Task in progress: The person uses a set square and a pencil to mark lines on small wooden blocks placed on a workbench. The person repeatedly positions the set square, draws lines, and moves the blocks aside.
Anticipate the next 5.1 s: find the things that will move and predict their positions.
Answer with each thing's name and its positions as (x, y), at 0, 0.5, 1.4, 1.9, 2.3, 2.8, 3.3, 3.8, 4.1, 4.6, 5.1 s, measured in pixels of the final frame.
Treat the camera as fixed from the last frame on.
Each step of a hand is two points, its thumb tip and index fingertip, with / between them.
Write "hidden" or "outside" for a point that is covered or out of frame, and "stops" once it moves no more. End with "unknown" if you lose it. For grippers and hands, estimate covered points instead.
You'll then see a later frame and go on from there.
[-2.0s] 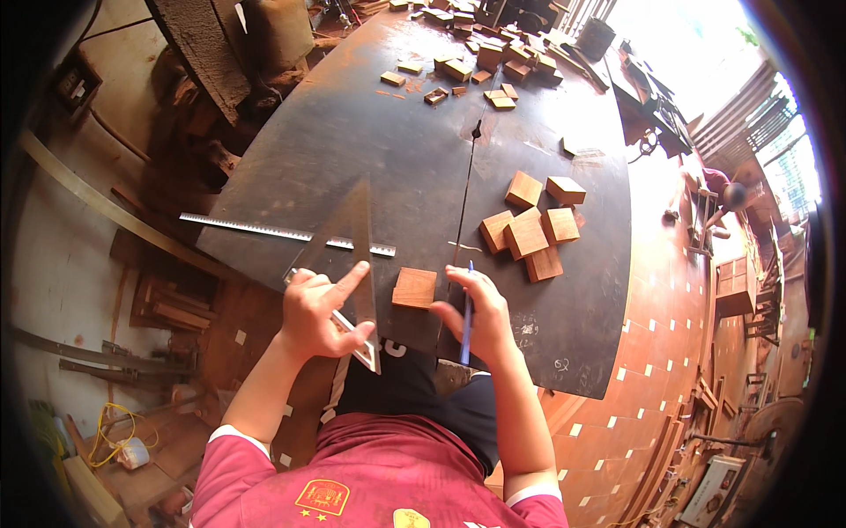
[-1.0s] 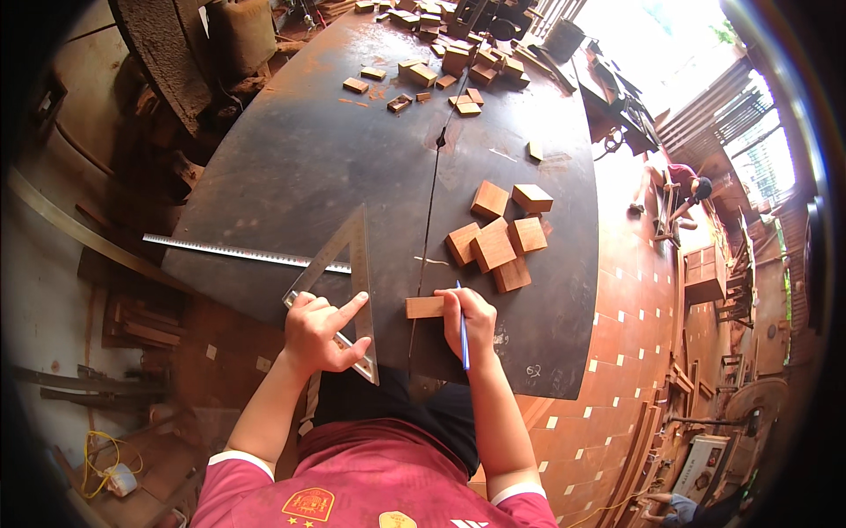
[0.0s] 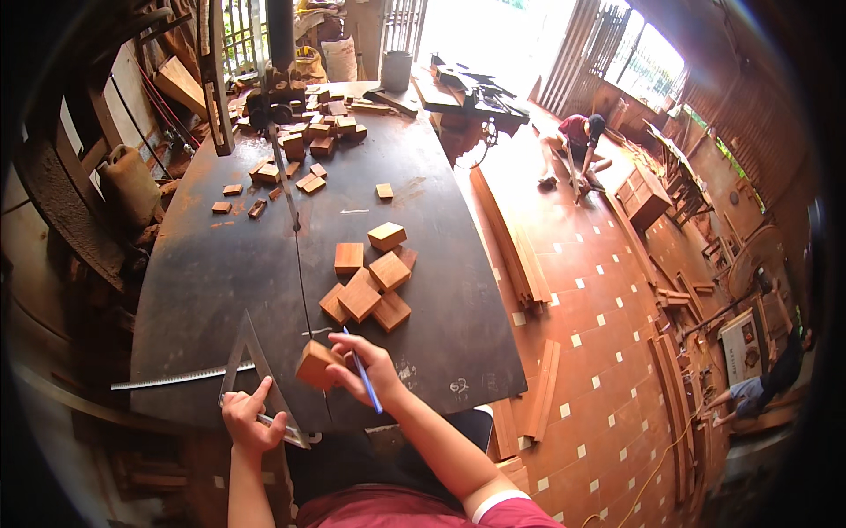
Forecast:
metal triangular set square: (256, 383) (256, 384) (256, 387) (233, 410) (257, 403) (264, 401) (266, 405) (276, 392) (275, 389) (286, 394) (287, 397)
blue pen: (362, 371) (389, 354) (419, 352) (397, 354) (370, 373) (362, 372) (366, 391) (352, 390) (358, 384) stops
square wooden block: (319, 366) (340, 340) (376, 319) (347, 335) (327, 367) (325, 370) (326, 381) stops
left hand: (287, 416)/(266, 380) (285, 412)/(262, 376) (276, 409)/(262, 380) (232, 450)/(233, 401) (288, 444)/(271, 409) (296, 437)/(278, 405) (302, 438)/(282, 409) (311, 438)/(286, 388) (312, 440)/(281, 389) (319, 439)/(289, 381) (320, 441)/(291, 383)
right hand: (327, 369)/(328, 337) (353, 346)/(344, 323) (391, 334)/(373, 311) (354, 352)/(355, 322) (329, 379)/(337, 356) (332, 369)/(340, 348) (335, 392)/(349, 371) (338, 397)/(330, 357) stops

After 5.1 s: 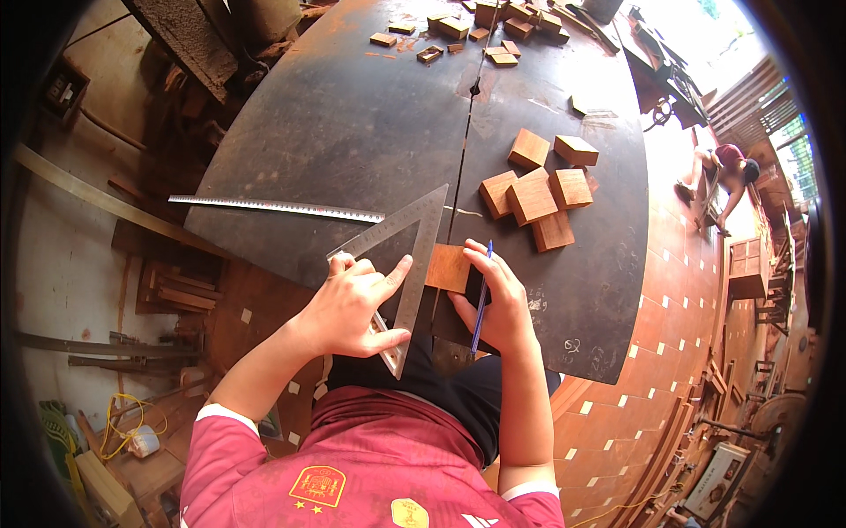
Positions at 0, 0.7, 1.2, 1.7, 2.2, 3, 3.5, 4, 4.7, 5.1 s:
blue pen: (482, 297) (483, 297) (482, 296) (483, 298) (483, 298) (483, 298) (484, 298) (485, 297) (495, 278) (494, 290)

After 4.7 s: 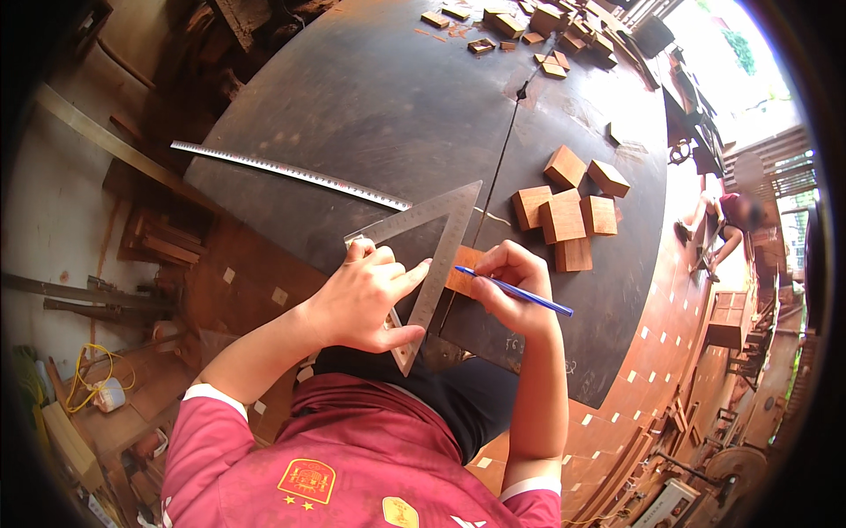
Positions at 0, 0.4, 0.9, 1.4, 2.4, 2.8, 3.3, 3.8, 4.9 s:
metal triangular set square: (411, 265) (411, 267) (411, 266) (410, 267) (394, 268) (396, 265) stops
blue pen: (516, 292) (510, 302) (507, 302) (504, 301) (506, 288) (487, 283) (481, 279) (479, 278) (516, 294)
square wooden block: (467, 272) (467, 272) (467, 272) (467, 272) (470, 272) (448, 277) (449, 263) stops
left hand: (418, 332)/(426, 262) (418, 335)/(424, 263) (417, 334)/(425, 262) (419, 336)/(423, 263) (405, 337)/(407, 264) (413, 333)/(408, 257) (413, 329)/(419, 249) stops
right hand: (473, 280)/(483, 276) (466, 283)/(484, 287) (465, 282)/(485, 287) (466, 281)/(486, 288) (466, 307)/(482, 250) (436, 310)/(472, 244) (438, 293)/(468, 240) (438, 291)/(465, 239) (481, 263)/(485, 228)

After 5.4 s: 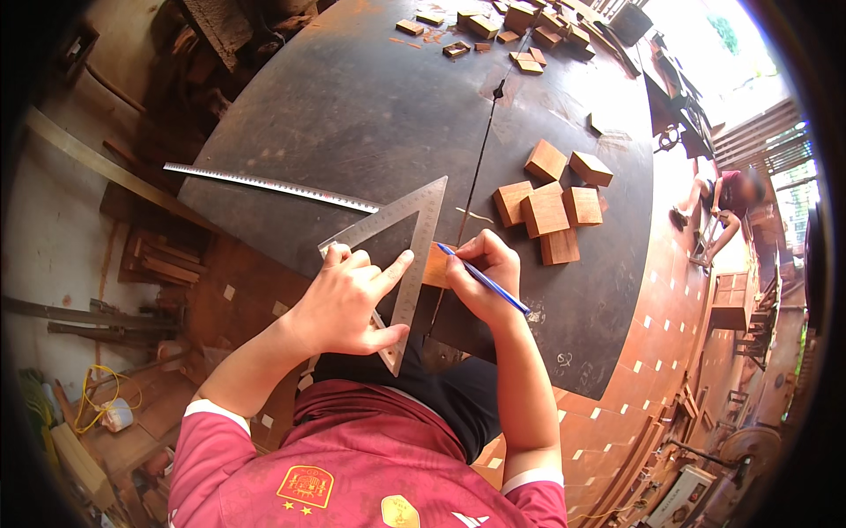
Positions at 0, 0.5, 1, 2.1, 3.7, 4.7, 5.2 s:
metal triangular set square: (387, 267) (388, 267) (386, 265) (361, 269) (376, 263) stops
blue pen: (482, 279) (479, 274) (479, 296) (477, 266) (467, 275) stops
left hand: (400, 330)/(406, 253) (401, 330)/(405, 253) (400, 329)/(403, 252) (379, 333)/(367, 256) (390, 328)/(388, 250) (393, 322)/(386, 251) (393, 321)/(386, 262)
right hand: (448, 256)/(458, 260) (443, 255)/(454, 262) (438, 289)/(454, 294) (433, 288)/(457, 236) (446, 289)/(447, 249) stops

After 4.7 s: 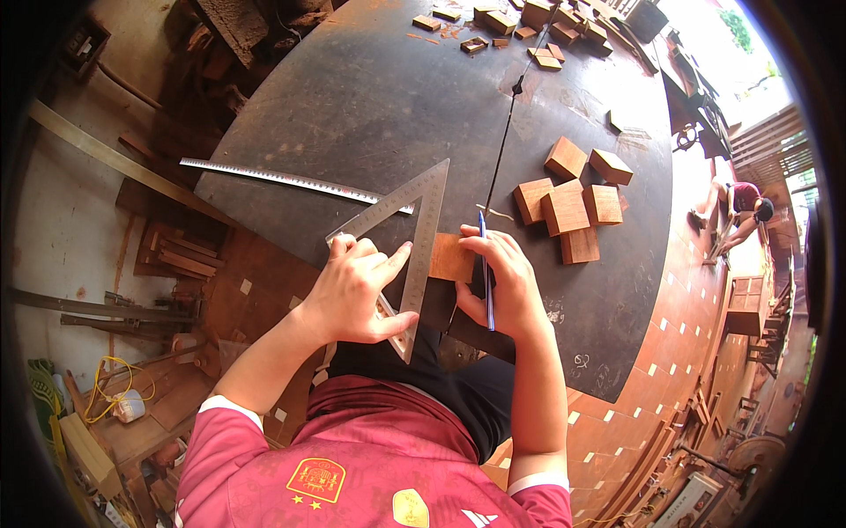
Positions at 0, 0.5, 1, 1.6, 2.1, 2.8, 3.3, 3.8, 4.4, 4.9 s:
metal triangular set square: (394, 253) (395, 253) (395, 253) (394, 253) (396, 255) (397, 253) (396, 254) (394, 257) (390, 254) (414, 263)
blue pen: (486, 271) (487, 270) (493, 269) (501, 267) (498, 277) (489, 272) (485, 272) (534, 258) (501, 264) (532, 267)
left hand: (411, 318)/(405, 247) (411, 317)/(405, 258) (411, 318)/(404, 263) (411, 318)/(405, 266) (415, 319)/(404, 267) (415, 319)/(408, 271) (414, 318)/(398, 282) (411, 322)/(401, 272) (416, 320)/(399, 239) (432, 326)/(431, 246)

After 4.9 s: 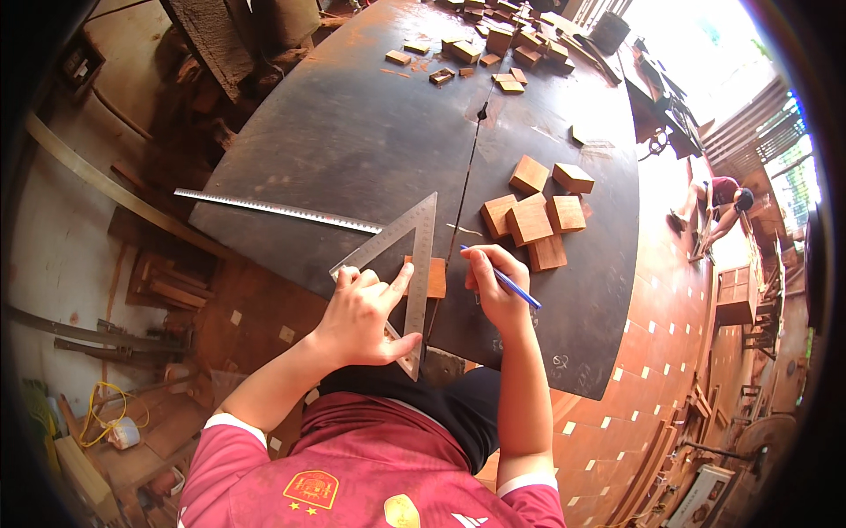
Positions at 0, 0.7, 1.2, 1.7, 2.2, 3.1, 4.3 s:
metal triangular set square: (394, 281) (398, 282) (399, 282) (398, 283) (400, 283) (388, 285) (330, 288)
blue pen: (502, 277) (489, 283) (487, 266) (487, 265) (486, 267) (518, 265) (437, 203)
square wooden block: (426, 277) (426, 277) (426, 277) (426, 277) (426, 277) (426, 277) (406, 190)
left hand: (414, 338)/(408, 265) (418, 338)/(423, 269) (419, 339)/(424, 270) (420, 339)/(424, 270) (420, 341)/(425, 269) (408, 343)/(410, 269) (350, 353)/(341, 279)
right hand: (466, 256)/(463, 255) (452, 269)/(458, 267) (447, 266)/(449, 259) (448, 263)/(448, 259) (448, 264)/(448, 260) (476, 257)/(475, 253) (402, 211)/(431, 193)

